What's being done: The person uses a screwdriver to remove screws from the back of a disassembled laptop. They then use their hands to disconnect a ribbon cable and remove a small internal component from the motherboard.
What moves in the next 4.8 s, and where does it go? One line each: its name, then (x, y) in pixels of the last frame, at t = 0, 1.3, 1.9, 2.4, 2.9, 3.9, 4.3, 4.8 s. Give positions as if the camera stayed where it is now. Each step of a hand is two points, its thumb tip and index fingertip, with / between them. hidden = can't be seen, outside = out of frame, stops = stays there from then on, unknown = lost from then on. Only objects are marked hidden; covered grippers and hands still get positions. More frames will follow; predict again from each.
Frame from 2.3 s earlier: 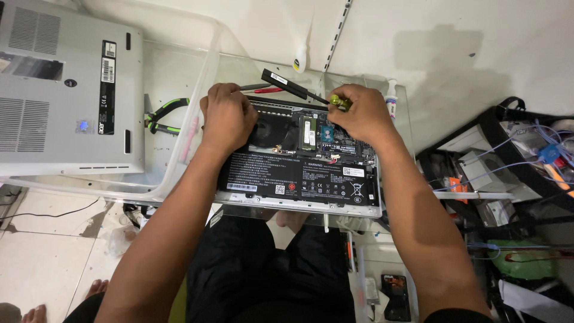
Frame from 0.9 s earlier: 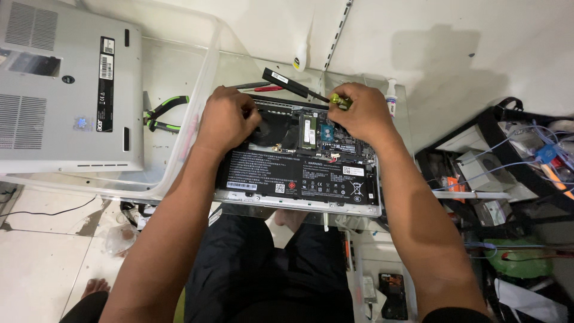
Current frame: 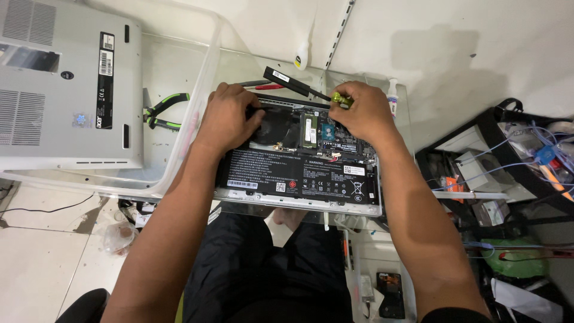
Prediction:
neon green screwdriver: (342, 100) (328, 105) stops
black heatsink with heat pipe and white label: (298, 86) (287, 103) (286, 103) (287, 105) stops
left hand: (262, 114)/(256, 108) (259, 114)/(259, 109) (263, 113)/(262, 108) (263, 114)/(266, 100) (266, 117)/(269, 110) (273, 122)/(271, 114) stops
right hand: (331, 104)/(336, 93) (320, 112)/(321, 99) (319, 110)/(320, 98) (319, 111)/(322, 99) (318, 110)/(321, 99) (317, 114)/(320, 104) stops

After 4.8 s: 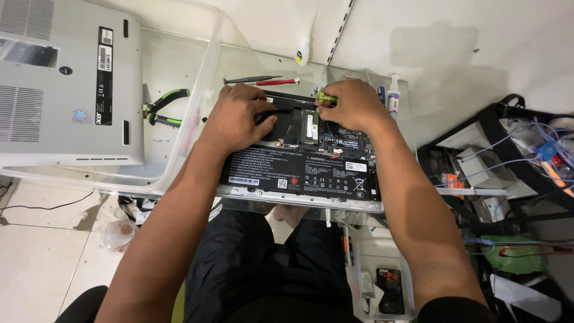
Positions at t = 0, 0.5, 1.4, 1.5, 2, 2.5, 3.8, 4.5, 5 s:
right hand: (320, 108)/(320, 101) (320, 105)/(318, 98) (321, 107)/(321, 101) (322, 109)/(321, 99) (325, 117)/(324, 103) (317, 120)/(325, 104) (317, 118)/(324, 105) (320, 117)/(325, 103) (321, 114)/(327, 100)

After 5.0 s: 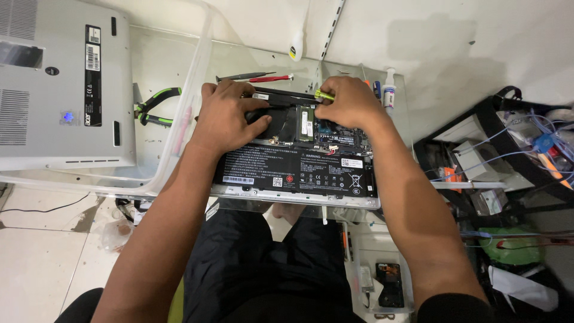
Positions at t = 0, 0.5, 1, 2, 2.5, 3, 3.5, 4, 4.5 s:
right hand: (316, 110)/(322, 95) (313, 111)/(319, 102) (313, 107)/(320, 100) (316, 105)/(324, 104) (317, 106)/(323, 101) (323, 115)/(327, 106) stops

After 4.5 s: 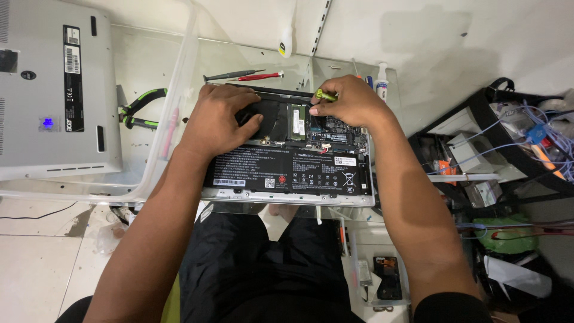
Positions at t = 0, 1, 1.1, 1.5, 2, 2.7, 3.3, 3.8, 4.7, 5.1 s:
neon green screwdriver: (327, 96) (358, 59) (357, 53) (364, 49) (347, 58) (343, 57) (345, 57) (353, 59) (359, 98) (355, 98)
black heatsink with heat pipe and white label: (275, 100) (304, 99) stops
left hand: (262, 115)/(260, 99) (291, 68)/(290, 81) (298, 72)/(298, 78) (296, 72)/(294, 78) (298, 35)/(302, 41) (293, 38)/(304, 42) (295, 35)/(305, 43) (272, 38)/(299, 48) (308, 136)/(320, 122) (308, 136)/(320, 123)
right hand: (312, 112)/(317, 104) (370, 46)/(365, 53) (369, 48)/(370, 48) (381, 44)/(377, 42) (350, 53)/(354, 56) (344, 57)/(351, 55) (346, 58)/(345, 50) (354, 53)/(353, 54) (351, 100)/(358, 90) (348, 98)/(353, 90)

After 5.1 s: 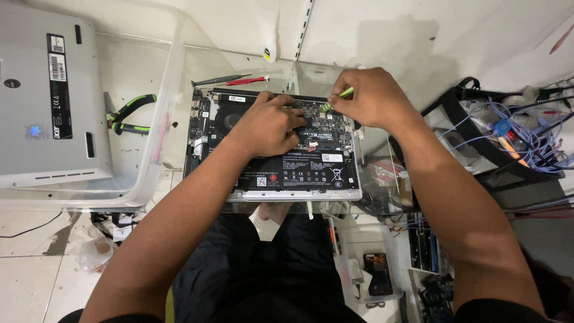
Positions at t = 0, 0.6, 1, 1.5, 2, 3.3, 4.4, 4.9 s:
neon green screwdriver: (337, 99) (337, 99) (333, 97) (328, 96) (322, 104) (319, 106) (343, 83) (340, 81)
left hand: (295, 136)/(306, 123) (294, 138)/(304, 124) (295, 138)/(305, 122) (295, 138)/(305, 123) (297, 141)/(303, 124) (295, 137)/(305, 123) (283, 86)/(283, 85) (304, 57)/(303, 63)
right hand: (331, 99)/(336, 91) (330, 98)/(336, 93) (330, 101)/(330, 93) (328, 93)/(327, 89) (310, 96)/(342, 94) (314, 97)/(335, 95) (341, 76)/(344, 80) (342, 78)/(343, 77)

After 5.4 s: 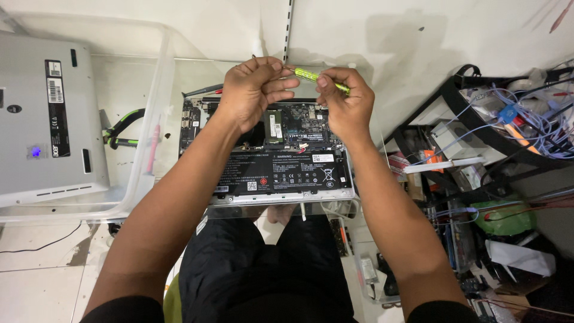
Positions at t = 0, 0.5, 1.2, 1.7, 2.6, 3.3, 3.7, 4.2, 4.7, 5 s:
neon green screwdriver: (321, 80) (323, 80) (312, 107) (300, 104) (281, 117) (283, 111) (284, 114) (283, 115) (336, 90) (349, 100)
left hand: (277, 67)/(283, 66) (277, 69)/(284, 64) (264, 129)/(269, 127) (262, 132)/(271, 125) (261, 134)/(270, 124) (259, 136)/(266, 128) (259, 135)/(260, 134) (258, 131)/(257, 132) (269, 82)/(268, 88) (280, 88)/(276, 89)
right hand: (322, 78)/(324, 75) (324, 78)/(326, 74) (309, 112)/(312, 106) (293, 105)/(298, 100) (280, 108)/(287, 105) (291, 111)/(285, 91) (275, 99)/(300, 98) (278, 106)/(303, 103) (332, 83)/(340, 90) (348, 92)/(353, 96)

